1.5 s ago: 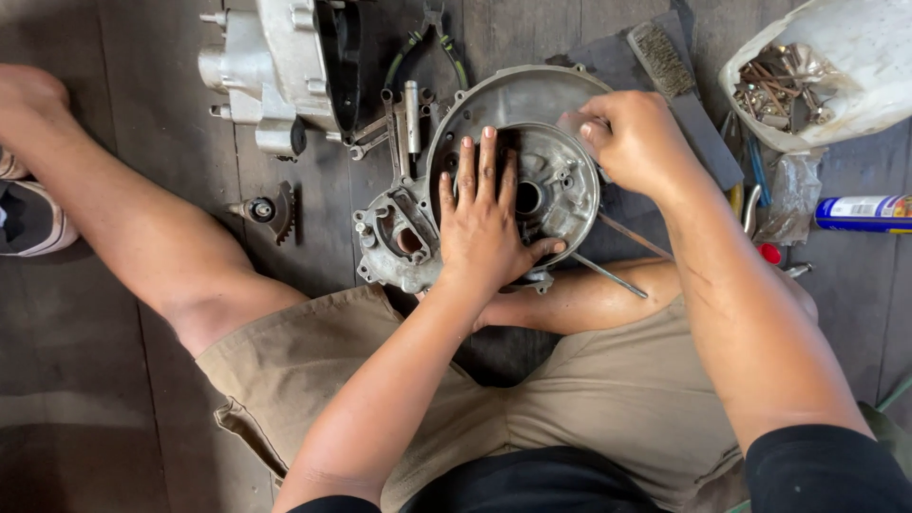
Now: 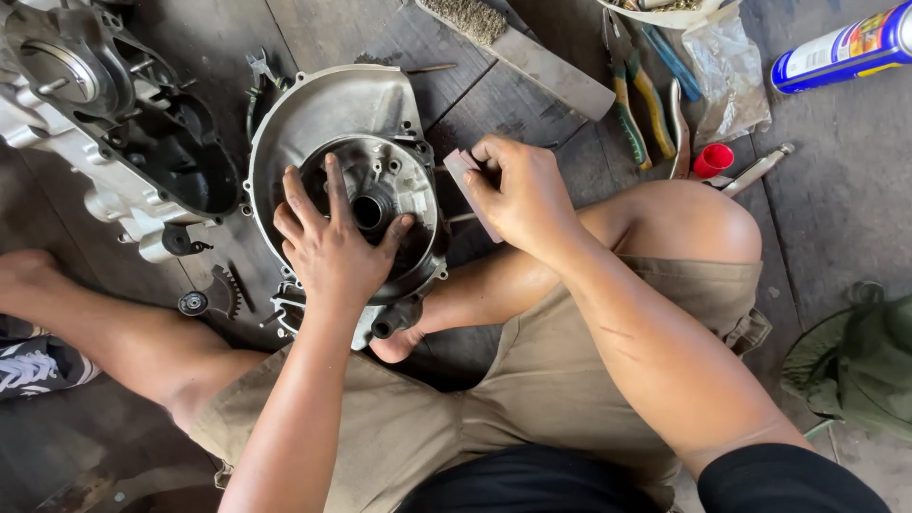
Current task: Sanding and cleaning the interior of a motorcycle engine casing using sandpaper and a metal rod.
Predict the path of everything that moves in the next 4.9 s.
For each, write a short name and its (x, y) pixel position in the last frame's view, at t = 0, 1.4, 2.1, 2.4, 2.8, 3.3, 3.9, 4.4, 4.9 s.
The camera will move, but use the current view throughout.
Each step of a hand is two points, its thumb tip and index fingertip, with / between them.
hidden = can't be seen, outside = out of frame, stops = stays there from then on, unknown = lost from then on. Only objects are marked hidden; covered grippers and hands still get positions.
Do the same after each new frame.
round metal engine casing half with long studs: (359, 207) (361, 208) (358, 207) (358, 205) (358, 205) (357, 213) (350, 234) (360, 228) (363, 226)
folded pinkish sandpaper: (470, 191) (438, 192) (437, 181) (402, 133) (438, 173) (444, 196) (468, 220) (464, 245) (466, 228)
left hand: (411, 220)/(329, 160) (421, 226)/(364, 138) (421, 226)/(365, 136) (420, 225)/(366, 135) (422, 227)/(365, 137) (418, 227)/(363, 142) (413, 254)/(356, 162) (419, 246)/(364, 156) (421, 239)/(367, 154)
right hand: (468, 180)/(477, 175) (434, 183)/(443, 180) (430, 172)/(444, 179) (412, 141)/(421, 149) (438, 159)/(456, 167) (444, 182)/(453, 183) (455, 231)/(468, 220) (444, 271)/(472, 249) (455, 246)/(473, 258)

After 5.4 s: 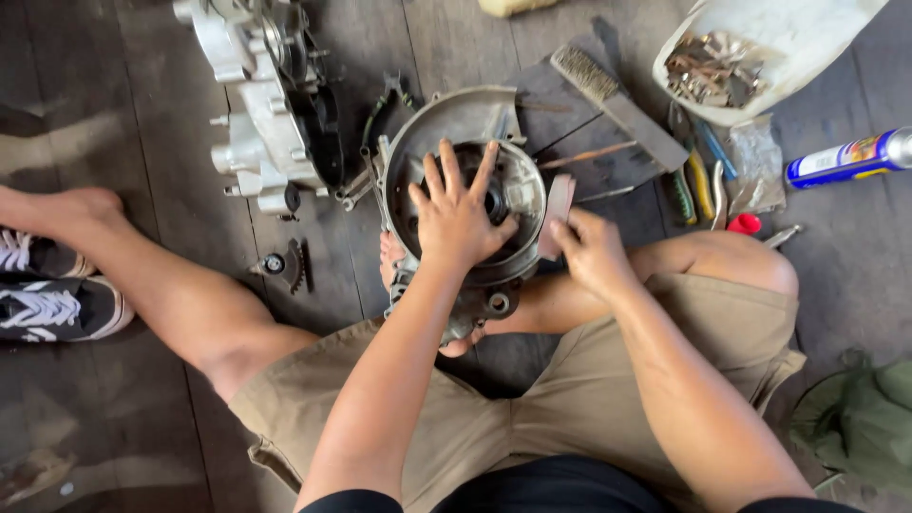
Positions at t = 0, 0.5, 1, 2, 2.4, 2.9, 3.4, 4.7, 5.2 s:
folded pinkish sandpaper: (556, 214) (557, 215) (562, 206) (565, 195) (564, 198) (567, 191) (561, 193) (611, 176) (555, 196)
right hand: (553, 227)/(555, 242) (552, 224)/(551, 235) (555, 215)/(552, 228) (556, 206)/(562, 223) (558, 217)/(565, 226) (559, 204)/(563, 221) (556, 207)/(564, 224) (603, 195)/(599, 209) (554, 213)/(561, 227)

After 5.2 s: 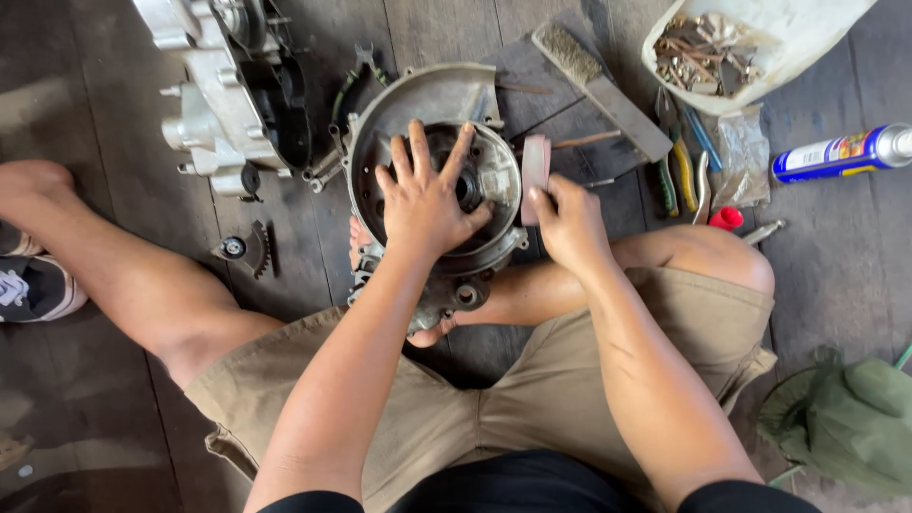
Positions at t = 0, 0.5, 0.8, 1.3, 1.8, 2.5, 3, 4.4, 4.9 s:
folded pinkish sandpaper: (534, 178) (534, 172) (535, 169) (535, 158) (539, 172) (541, 172) (549, 177) (540, 182) (540, 159)
left hand: (488, 211)/(462, 126) (490, 207)/(461, 122) (489, 209)/(461, 125) (488, 206)/(460, 122) (483, 198)/(466, 119) (474, 212)/(461, 121) (447, 271)/(400, 156) (504, 220)/(475, 116) (503, 219)/(477, 118)
right hand: (533, 197)/(540, 211) (531, 189)/(537, 204) (531, 184)/(539, 203) (530, 170)/(537, 189) (539, 192)/(543, 192) (535, 188)/(543, 207) (544, 192)/(548, 210) (542, 190)/(547, 214) (542, 177)/(544, 197)

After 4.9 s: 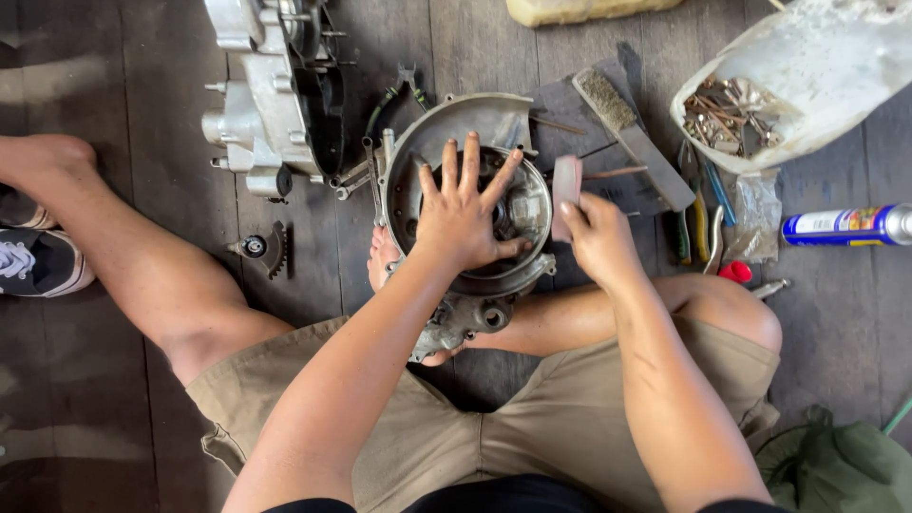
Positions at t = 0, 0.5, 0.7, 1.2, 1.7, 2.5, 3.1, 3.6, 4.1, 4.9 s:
folded pinkish sandpaper: (566, 195) (561, 216) (564, 203) (562, 218) (575, 205) (565, 196) (569, 204) (580, 208) (569, 209) (568, 237)
right hand: (566, 213)/(565, 232) (562, 222)/(565, 246) (564, 211)/(565, 238) (560, 224)/(559, 248) (564, 219)/(560, 237) (562, 214)/(569, 232) (564, 212)/(567, 234) (561, 231)/(563, 247) (555, 238)/(564, 257) (551, 255)/(541, 281)

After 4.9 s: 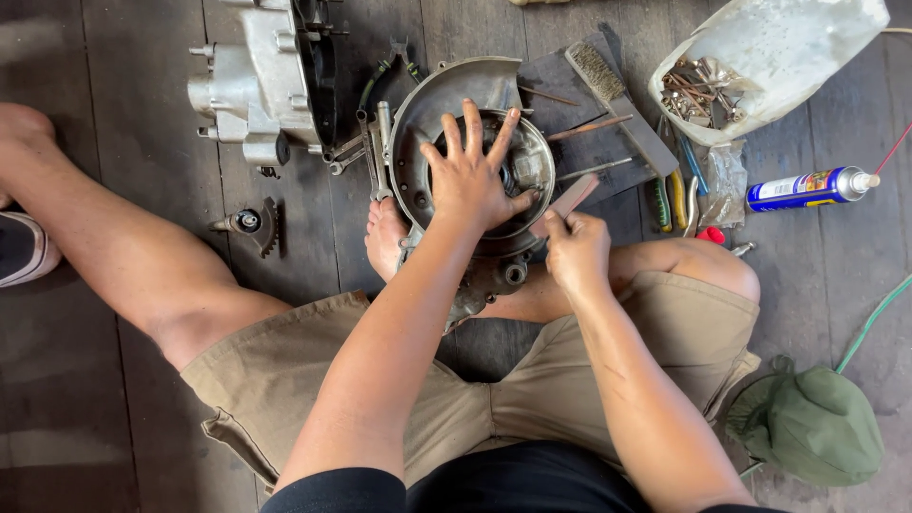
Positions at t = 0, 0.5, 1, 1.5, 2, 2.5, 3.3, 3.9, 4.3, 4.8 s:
folded pinkish sandpaper: (567, 202) (568, 190) (564, 168) (561, 176) (557, 142) (559, 137) (558, 149) stops
left hand: (532, 198)/(510, 110) (532, 188)/(498, 105) (520, 180)/(471, 105) (522, 175)/(490, 97) (523, 169)/(482, 94) stops
right hand: (551, 220)/(542, 245) (554, 210)/(555, 224) (560, 185)/(562, 206) (557, 194)/(558, 214) (570, 166)/(569, 176) (568, 163)/(567, 178) (562, 171)/(568, 187) (561, 178)/(563, 194) (566, 174)/(575, 181) (562, 178)/(562, 192)

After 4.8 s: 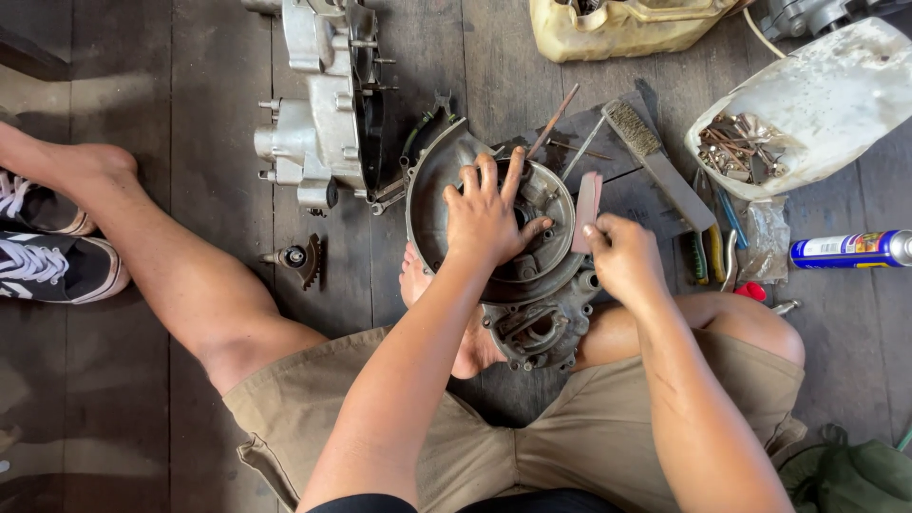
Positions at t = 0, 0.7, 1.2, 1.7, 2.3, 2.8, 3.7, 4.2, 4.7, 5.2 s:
folded pinkish sandpaper: (587, 209) (587, 211) (586, 222) (582, 205) (586, 214) (590, 204) (630, 308) (587, 284) (555, 307) (541, 321)
left hand: (547, 222)/(513, 150) (549, 222)/(514, 149) (546, 216)/(510, 144) (547, 222)/(515, 151) (550, 213)/(516, 138) (551, 213)/(516, 138) (470, 281)/(428, 230) (435, 250)/(423, 222) (438, 240)/(427, 213) (440, 236)/(433, 215)
right hand: (589, 234)/(589, 247) (584, 235)/(585, 247) (589, 216)/(589, 230) (585, 227)/(590, 239) (584, 238)/(590, 255) (584, 231)/(595, 246) (632, 329)/(635, 303) (618, 289)/(609, 277) (583, 300)/(578, 303) (571, 310)/(569, 313)

